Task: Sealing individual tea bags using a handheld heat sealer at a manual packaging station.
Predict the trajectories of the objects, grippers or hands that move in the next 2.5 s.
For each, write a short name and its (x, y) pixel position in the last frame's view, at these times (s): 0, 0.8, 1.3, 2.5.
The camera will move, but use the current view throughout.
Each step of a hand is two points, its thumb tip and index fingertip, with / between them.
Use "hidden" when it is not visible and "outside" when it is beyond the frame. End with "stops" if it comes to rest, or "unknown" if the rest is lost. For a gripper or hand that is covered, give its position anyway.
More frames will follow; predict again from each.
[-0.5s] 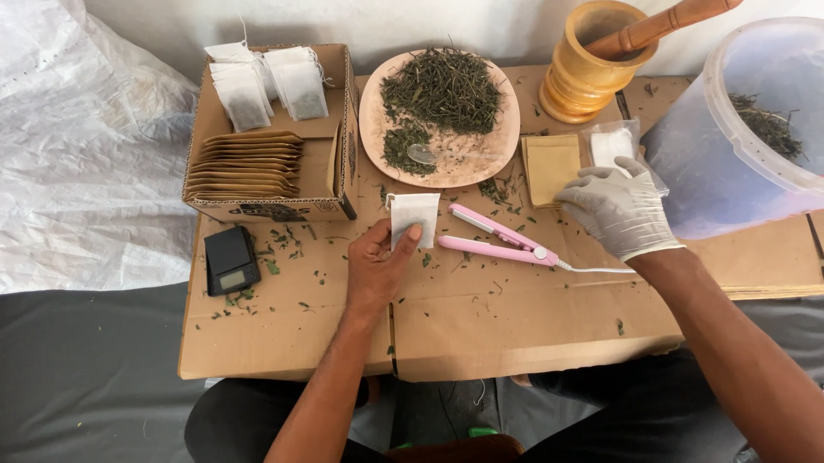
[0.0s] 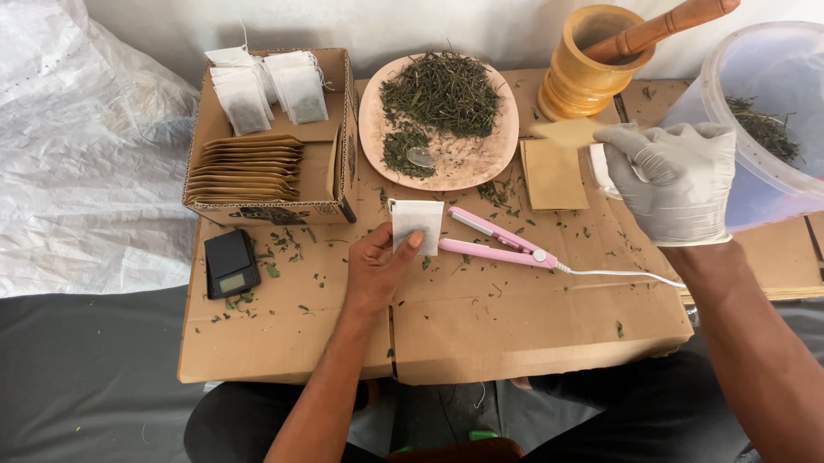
white filled tea bag: (417, 226) (461, 262) (467, 266) (476, 250)
brown paper sachet: (568, 132) (447, 262) (450, 280) (430, 256)
left hand: (418, 239)/(419, 222) (455, 275)/(459, 262) (462, 279)/(462, 274) (447, 264)/(446, 258)
right hand: (637, 136)/(599, 143) (470, 235)/(463, 240) (467, 256)/(442, 222) (507, 230)/(487, 242)

